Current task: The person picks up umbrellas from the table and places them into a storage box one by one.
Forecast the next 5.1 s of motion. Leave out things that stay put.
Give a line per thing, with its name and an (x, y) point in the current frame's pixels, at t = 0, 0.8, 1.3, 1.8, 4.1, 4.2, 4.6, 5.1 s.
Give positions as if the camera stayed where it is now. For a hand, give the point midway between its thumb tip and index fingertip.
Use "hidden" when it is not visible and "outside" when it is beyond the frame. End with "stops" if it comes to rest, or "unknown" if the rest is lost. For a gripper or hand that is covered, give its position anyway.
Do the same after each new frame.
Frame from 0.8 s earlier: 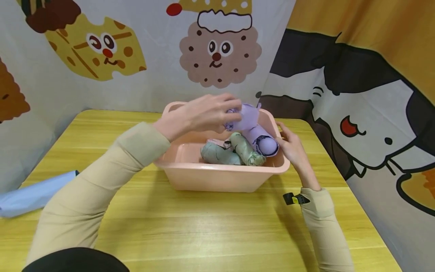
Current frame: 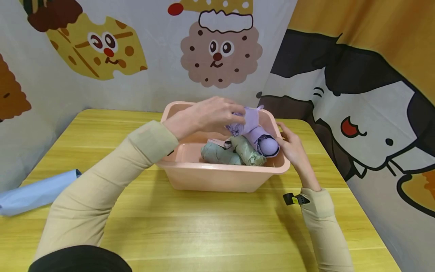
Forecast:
small flat lilac folding umbrella: (243, 121) (241, 124) (238, 128) (200, 137) stops
light blue folding umbrella: (42, 193) (42, 193) (42, 193) (42, 193) (57, 190) (57, 190) (60, 188) (75, 174)
left hand: (238, 130) (231, 135) (228, 138) (215, 126) (77, 186) (78, 186) (85, 181) (99, 169)

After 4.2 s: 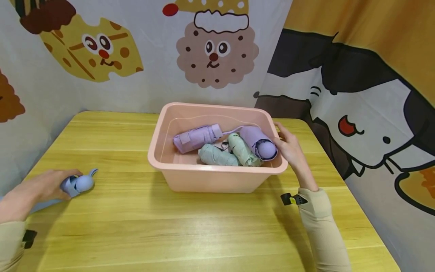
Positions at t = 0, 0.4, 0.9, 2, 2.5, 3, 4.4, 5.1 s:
light blue folding umbrella: (52, 194) (55, 192) (70, 177) (86, 150) (96, 133) (119, 119) (205, 104) (239, 122)
left hand: (74, 189) (81, 184) (95, 172) (108, 151) (120, 137) (140, 126) (223, 109) (254, 127)

